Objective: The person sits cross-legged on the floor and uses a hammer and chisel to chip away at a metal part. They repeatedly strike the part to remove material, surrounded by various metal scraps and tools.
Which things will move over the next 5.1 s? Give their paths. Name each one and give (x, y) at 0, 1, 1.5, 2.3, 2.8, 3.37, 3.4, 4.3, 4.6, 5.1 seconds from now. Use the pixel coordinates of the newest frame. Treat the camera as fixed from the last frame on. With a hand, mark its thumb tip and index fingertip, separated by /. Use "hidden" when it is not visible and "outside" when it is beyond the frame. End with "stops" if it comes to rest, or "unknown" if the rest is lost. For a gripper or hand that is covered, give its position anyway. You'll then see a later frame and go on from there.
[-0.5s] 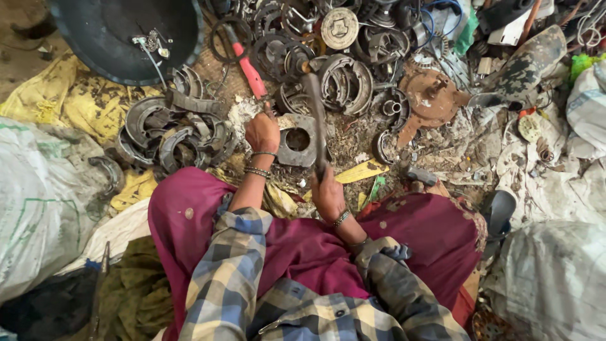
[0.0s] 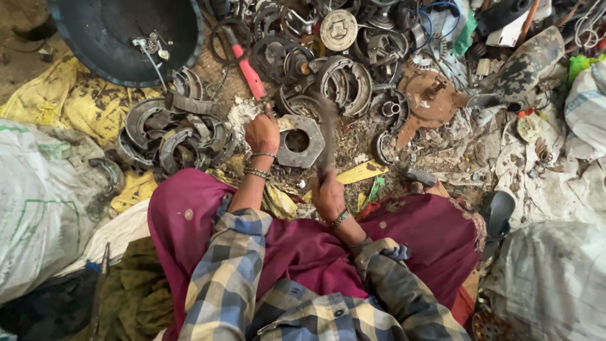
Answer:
curved metal striking blade: (328, 135) (348, 147) (329, 145) (330, 121) (333, 131) (351, 141) (329, 133) (348, 115) (303, 121) (309, 116)
right hand: (315, 177)/(323, 176) (319, 174)/(324, 175) (317, 173)/(324, 172) (321, 175)/(330, 167) (317, 170)/(326, 169) (319, 168)/(326, 164) (318, 166)/(326, 161) (325, 165)/(334, 161) (310, 174)/(319, 167) (312, 172)/(322, 167)

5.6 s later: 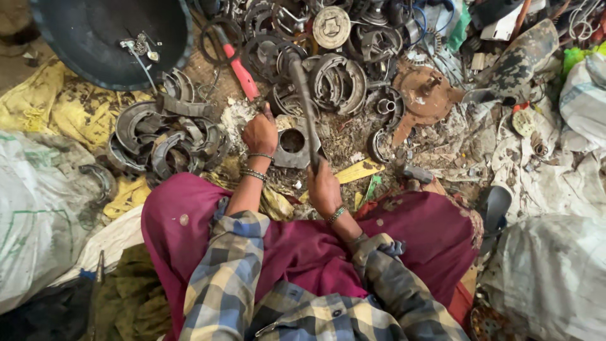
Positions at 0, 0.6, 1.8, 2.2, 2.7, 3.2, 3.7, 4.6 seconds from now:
curved metal striking blade: (309, 116) (336, 127) (296, 119) (296, 119) (296, 114) (293, 120) (294, 118) (301, 116)
right hand: (311, 171)/(320, 161) (314, 165)/(322, 162) (306, 164)/(315, 161) (310, 164)/(319, 158) (306, 159)/(310, 154) (304, 161)/(308, 159) (302, 164)/(308, 158) (306, 168)/(314, 165)

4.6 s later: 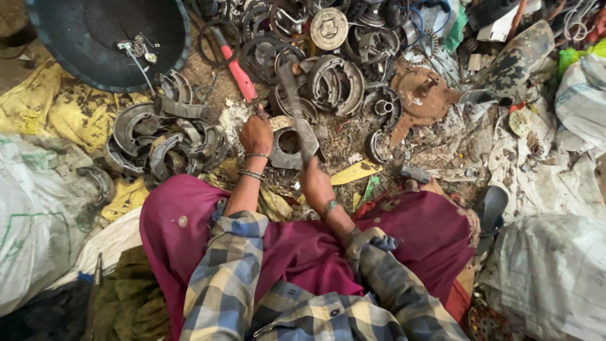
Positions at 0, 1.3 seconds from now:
curved metal striking blade: (298, 117) (311, 122)

